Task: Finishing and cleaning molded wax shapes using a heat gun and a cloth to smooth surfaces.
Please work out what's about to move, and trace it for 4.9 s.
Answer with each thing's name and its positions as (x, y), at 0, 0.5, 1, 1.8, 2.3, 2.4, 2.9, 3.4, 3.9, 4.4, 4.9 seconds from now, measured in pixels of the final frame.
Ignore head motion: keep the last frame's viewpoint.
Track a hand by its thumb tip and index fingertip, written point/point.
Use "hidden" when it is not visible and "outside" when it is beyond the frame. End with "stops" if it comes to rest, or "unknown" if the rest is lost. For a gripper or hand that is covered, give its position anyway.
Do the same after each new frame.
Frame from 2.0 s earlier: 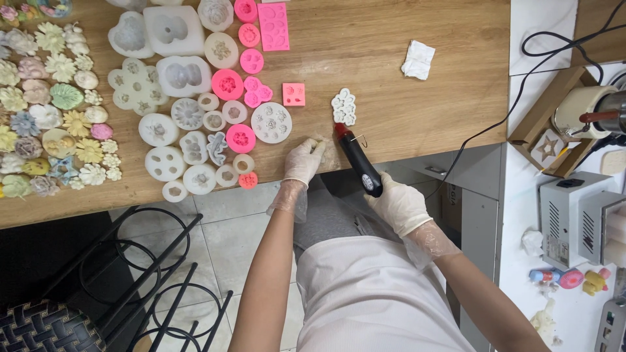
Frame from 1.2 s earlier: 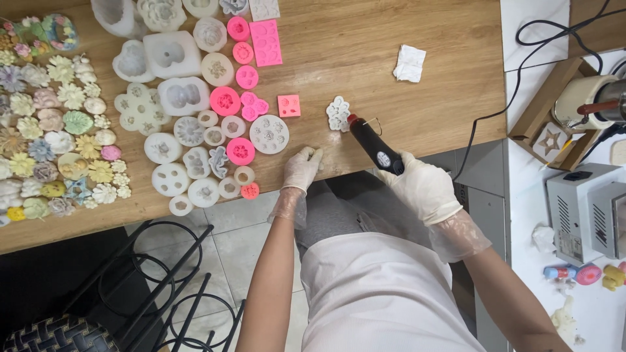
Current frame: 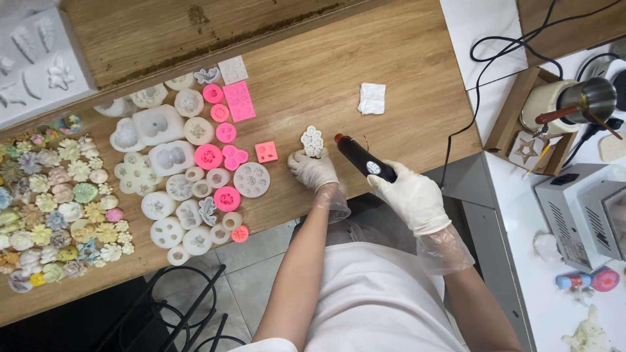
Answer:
black heat gun with red nozzle: (365, 159) (369, 160) (344, 155) (326, 142) (321, 141) (320, 154) (316, 165) (324, 161) (322, 149) (326, 151) (334, 140)
left hand: (326, 149)/(302, 151) (315, 171)/(303, 164) (295, 197)/(289, 197) (322, 210)/(299, 176) stops
right hand: (368, 181)/(385, 164) (376, 177)/(391, 166) (349, 167)/(369, 162) (328, 152)/(353, 145) (321, 149)/(347, 146) (323, 160)/(347, 150) (321, 169)/(344, 158) (327, 163)/(353, 158) (325, 147)/(351, 144) (330, 149)/(358, 146) (338, 142)/(362, 141)

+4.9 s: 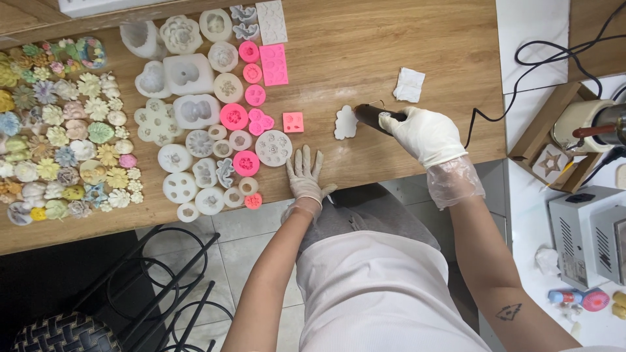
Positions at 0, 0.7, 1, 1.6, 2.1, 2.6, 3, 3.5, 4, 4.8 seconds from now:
black heat gun with red nozzle: (374, 117) (371, 117) (397, 127) (400, 118) (394, 116) (404, 110) (398, 116) stops
white scalloped wax shape: (345, 122) (345, 122) (345, 122) (345, 122) (346, 123) (312, 153) (337, 155) (351, 133) (338, 140) (331, 136)
folded white cloth: (409, 85) (409, 85) (409, 85) (409, 85) (409, 85) (409, 85) (409, 85) (412, 88) (408, 105) (412, 113)
left hand: (336, 187)/(319, 151) (335, 186)/(318, 149) (334, 185)/(317, 148) (340, 158)/(315, 137) (352, 127)/(338, 128) (324, 164)/(303, 139) (313, 135)/(336, 127) (333, 108)/(363, 100) (323, 117)/(352, 113) (316, 113)/(346, 110)
right hand: (378, 120)/(401, 124) (373, 117)/(389, 124) (421, 116)/(433, 145) (417, 136)/(397, 161) (396, 145)/(403, 147) (402, 157)/(414, 147) (418, 127)/(424, 123) (411, 92)/(425, 83) (418, 101)/(414, 97) (408, 113)/(425, 104)

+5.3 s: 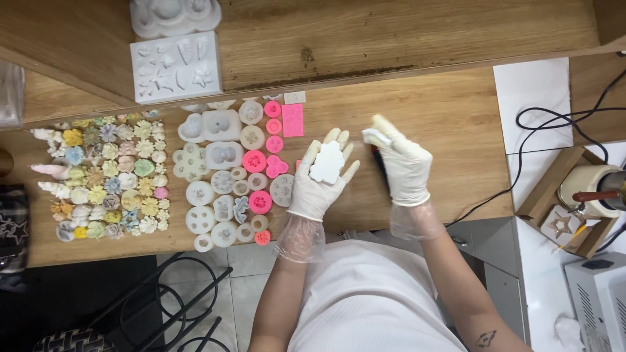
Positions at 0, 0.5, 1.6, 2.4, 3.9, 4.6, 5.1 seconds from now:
white scalloped wax shape: (327, 162) (316, 166) (315, 158) (303, 155) (310, 158) (321, 149) (323, 154)
left hand: (314, 145)/(338, 132) (309, 141)/(326, 125) (297, 135)/(320, 113) (276, 135)/(305, 111) (286, 134)/(324, 115) (296, 135)/(319, 114) (302, 130)/(330, 107)
right hand: (378, 137)/(388, 111) (318, 160)/(310, 141) (321, 150)/(312, 132) (355, 155)/(338, 135) (344, 170)/(320, 153) (312, 175)/(305, 155) (342, 148)/(332, 125)

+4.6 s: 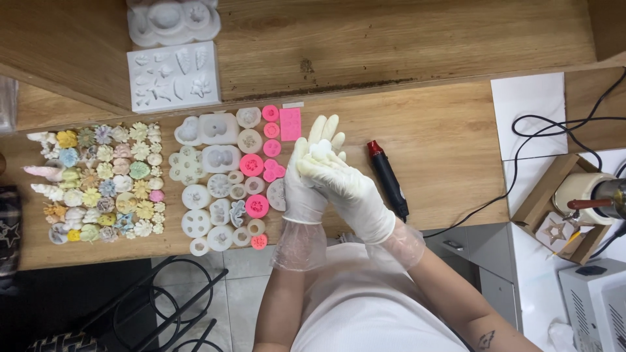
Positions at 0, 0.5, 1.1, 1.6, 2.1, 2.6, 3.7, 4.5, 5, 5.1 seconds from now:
white scalloped wax shape: (321, 154) (323, 160) (316, 162) (314, 164) (313, 162) (323, 162) (339, 162) (333, 165) stops
folded white cloth: hidden hidden hidden hidden hidden hidden hidden (381, 175) (356, 156) (355, 157)
left hand: (296, 139)/(319, 118) (302, 135)/(330, 112) (289, 135)/(317, 112) (286, 136)/(322, 113) (289, 130)/(324, 109) (293, 127)/(334, 111) (310, 132)/(345, 114) (300, 131)/(335, 115) (306, 132)/(342, 120) (306, 133)/(340, 121)
right hand: (310, 182)/(304, 162) (342, 156)/(332, 132) (330, 214)/(308, 200) (333, 196)/(317, 178) (327, 182)/(311, 164) (361, 158)/(344, 142) (336, 197)/(319, 185) (387, 163)/(373, 144) (359, 171)/(358, 141) (356, 178)/(353, 141)

